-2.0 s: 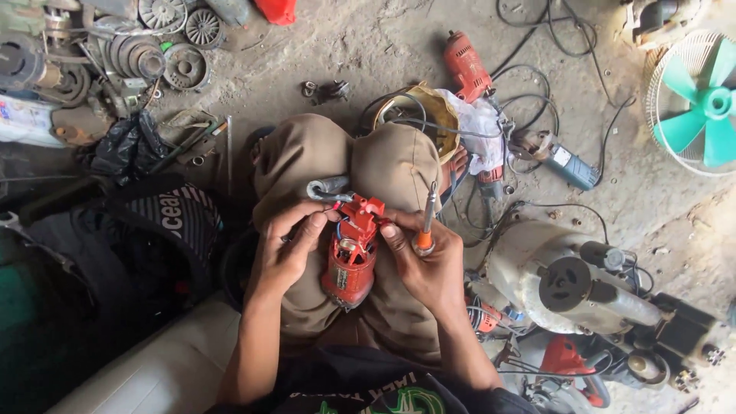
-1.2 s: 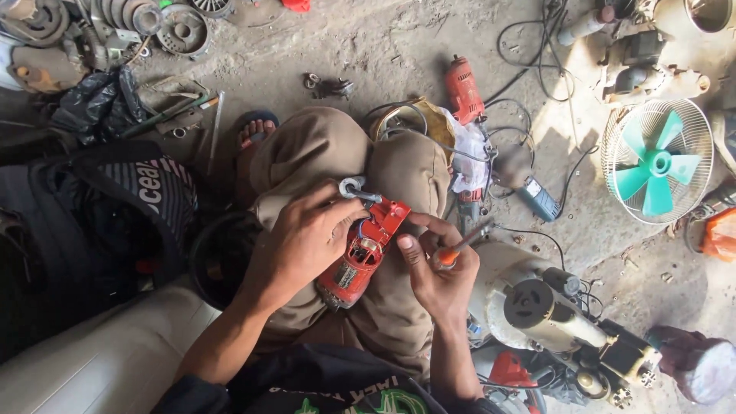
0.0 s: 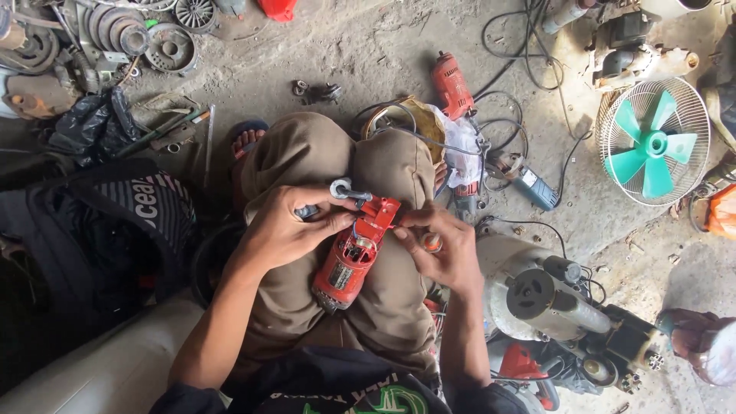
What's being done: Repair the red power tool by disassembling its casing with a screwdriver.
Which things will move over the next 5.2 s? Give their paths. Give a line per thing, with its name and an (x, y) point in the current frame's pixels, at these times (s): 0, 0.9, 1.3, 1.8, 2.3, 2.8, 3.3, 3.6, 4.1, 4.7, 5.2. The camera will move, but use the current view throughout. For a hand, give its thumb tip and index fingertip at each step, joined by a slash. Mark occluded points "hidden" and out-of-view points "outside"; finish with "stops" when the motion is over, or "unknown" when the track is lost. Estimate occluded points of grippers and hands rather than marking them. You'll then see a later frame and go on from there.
red power tool body: (354, 255) (362, 252) (364, 241) (357, 222) (366, 214) (365, 165) (365, 165) (365, 165) (365, 165) (365, 165) (351, 225)
orange-collared screwdriver: (432, 241) (445, 234) (450, 231) (453, 217) (428, 205) (448, 220) (409, 261) (408, 265) (449, 210) (418, 202) (448, 142)
small grey switch: (306, 212) (302, 256) (304, 225) (307, 184) (298, 196) (313, 223) (338, 243) (345, 245) (338, 234) (355, 237) (383, 169)
left hand: (354, 220)/(355, 216) (363, 262)/(324, 203) (391, 247)/(354, 216) (374, 204)/(359, 183) (359, 201)/(325, 154) (317, 202)/(346, 177) (334, 215)/(371, 176) (337, 214)/(365, 169) (339, 202)/(334, 193) (347, 169)/(374, 191) (334, 171)/(341, 152)
right hand: (394, 230)/(400, 226) (408, 241)/(412, 239) (412, 236)/(410, 233) (416, 221)/(412, 211) (388, 190)/(394, 178) (408, 210)/(412, 188) (364, 242)/(376, 236) (361, 240)/(370, 233) (421, 232)/(423, 227) (367, 242)/(363, 214) (395, 177)/(397, 166)

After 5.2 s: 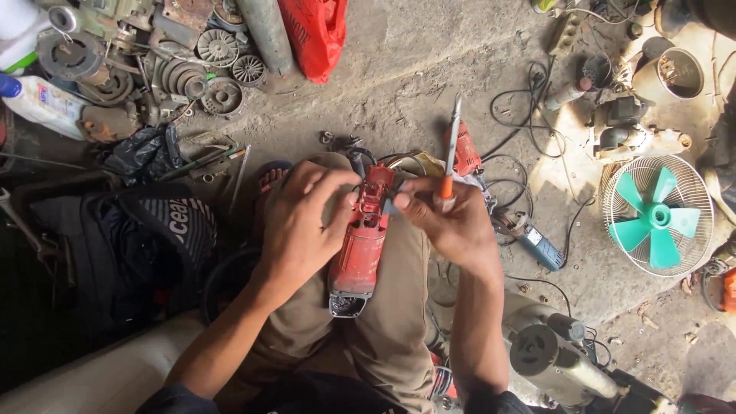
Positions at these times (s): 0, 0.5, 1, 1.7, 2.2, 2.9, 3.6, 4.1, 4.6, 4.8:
orange-collared screwdriver: (447, 181) (449, 151) (442, 152) (438, 161) (434, 170) (436, 176) (445, 176) (447, 178) stops
small grey switch: (392, 198) (395, 173) (390, 174) (387, 179) (387, 181) (393, 185) (401, 180) (402, 183) stops
left hand: (352, 194)/(359, 179) (362, 185)/(376, 183) (352, 180)/(359, 191) (365, 190)/(359, 188) (363, 185)/(360, 188) (352, 171)/(361, 172) (384, 207)/(355, 169) (385, 204)/(371, 193) (388, 196)/(361, 172) (386, 196)/(364, 172)
right hand: (402, 205)/(404, 197) (401, 164)/(400, 165) (394, 162)/(392, 165) (392, 169)/(392, 174) (397, 172)/(391, 175) (405, 175)/(397, 176) (414, 171)/(404, 172) (416, 176)/(406, 176) stops

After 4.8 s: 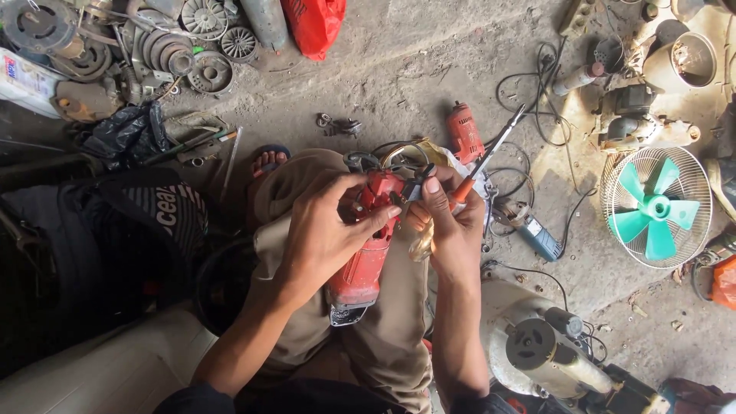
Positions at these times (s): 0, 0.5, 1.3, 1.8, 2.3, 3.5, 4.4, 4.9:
red power tool body: (366, 255) (363, 255) (361, 244) (357, 244) (352, 246) (370, 277) (347, 271) (350, 245)
orange-collared screwdriver: (465, 187) (460, 189) (452, 182) (439, 189) (443, 193) (440, 199) (413, 229) (407, 218)
small grey switch: (415, 190) (411, 190) (400, 190) (390, 190) (393, 189) (396, 211) (365, 238) (365, 226)
left hand: (394, 205)/(369, 176) (386, 214)/(366, 183) (358, 190)/(363, 178) (347, 185)/(356, 180) (361, 192)/(375, 195) (387, 227)/(389, 229) (322, 253)/(324, 256) (330, 249)/(333, 250)
right hand: (430, 182)/(417, 180) (427, 184)/(415, 182) (416, 181)/(406, 181) (410, 174)/(401, 182) (415, 176)/(408, 179) (405, 200)/(401, 203) (373, 227)/(361, 222) (368, 219)/(361, 224)

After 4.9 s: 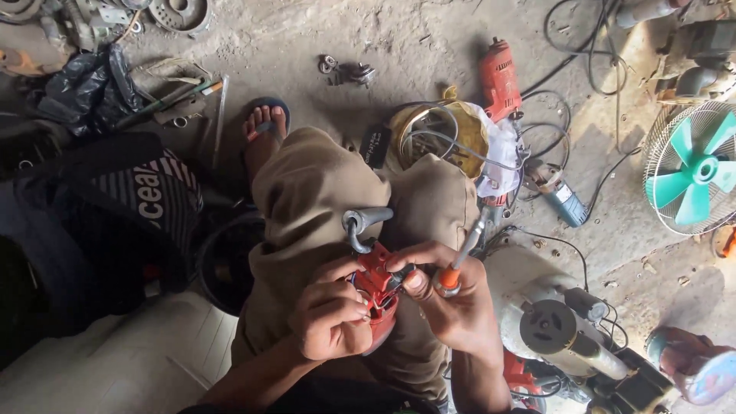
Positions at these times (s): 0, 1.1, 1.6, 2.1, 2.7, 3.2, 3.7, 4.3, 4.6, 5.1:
red power tool body: (377, 299) (385, 288) (381, 283) (408, 304) (423, 305) (412, 311) (399, 326) (389, 323) (385, 331) (383, 336)
orange-collared screwdriver: (453, 273) (476, 266) (474, 253) (482, 241) (449, 235) (474, 265) (429, 267) (426, 274) (450, 257) (411, 224)
small grey switch: (398, 278) (409, 276) (409, 272) (415, 276) (438, 272) (447, 297) (428, 308) (416, 298) (411, 293) (381, 267)
left hand: (354, 304)/(357, 306) (419, 292)/(384, 259) (409, 287)/(380, 257) (417, 287)/(382, 252) (432, 278)/(399, 247) (438, 301)/(394, 246) (430, 304)/(387, 259) (404, 281)/(384, 266) (416, 281)/(390, 260) (395, 262)/(361, 252)
right hand: (403, 274)/(391, 269) (419, 270)/(402, 255) (419, 273)/(403, 260) (451, 266)/(431, 252) (443, 257)/(486, 262) (451, 276)/(446, 280) (417, 277)/(440, 283) (437, 280)/(441, 283) (407, 265)/(424, 262) (376, 245)/(405, 261)

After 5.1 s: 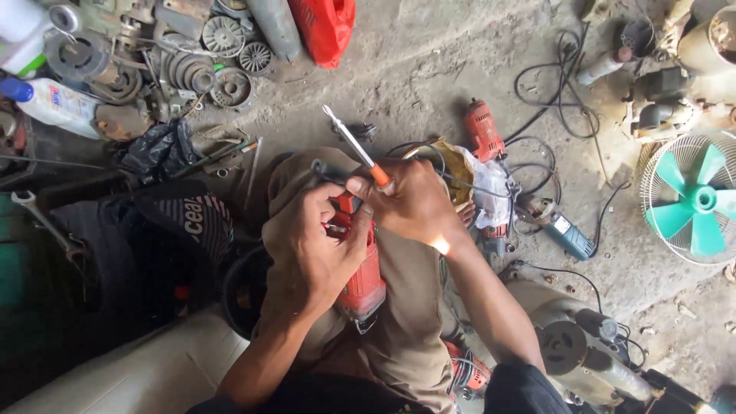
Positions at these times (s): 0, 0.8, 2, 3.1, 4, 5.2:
red power tool body: (361, 265) (357, 242) (374, 241) (367, 254) (358, 270) (354, 279)
orange-collared screwdriver: (374, 169) (377, 124) (445, 164) (462, 162) (425, 181) (482, 276)
small grey switch: (355, 204) hidden hidden (413, 183) (380, 198) (372, 197)
left hand: (368, 206)/(342, 194) (341, 205)/(325, 175) (366, 180)/(375, 171) (386, 202)/(391, 199) (367, 207)/(368, 226) (372, 217)/(388, 212)
right hand: (349, 182)/(374, 202) (341, 141)/(347, 160) (412, 158)/(405, 171) (420, 158)/(416, 176) (386, 165)/(384, 191) (455, 267)/(451, 255)

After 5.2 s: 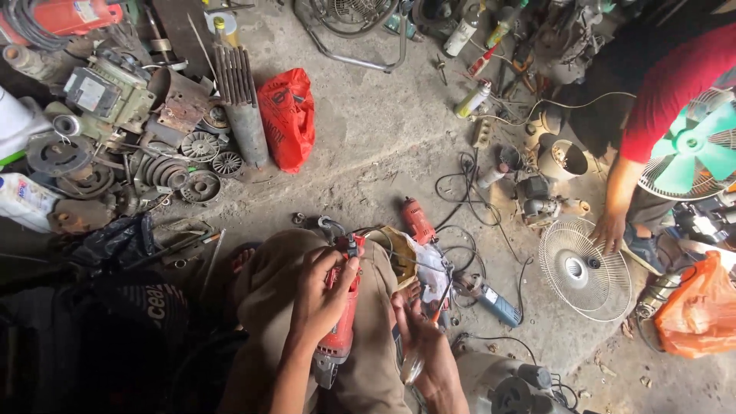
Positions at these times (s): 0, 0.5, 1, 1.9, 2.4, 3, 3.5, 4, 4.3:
orange-collared screwdriver: (434, 320) (415, 294) (409, 268) (398, 276) (397, 265) (398, 261) (394, 271) (383, 272) (384, 273)
left hand: (353, 261)/(363, 258) (351, 258)/(352, 272) (342, 258)/(343, 277) (348, 254)/(344, 282) (346, 259)/(351, 270) (348, 256)/(354, 271) (350, 262)/(354, 273) (353, 265)/(333, 285) (347, 265)/(342, 237)
right hand: (412, 315)/(408, 306) (394, 281)/(380, 278) (376, 271)/(378, 248) (362, 268)/(366, 265) (354, 265)/(360, 264) (350, 267)/(362, 261) (356, 265)/(360, 265) (347, 264)/(350, 264) (351, 264)/(353, 265)

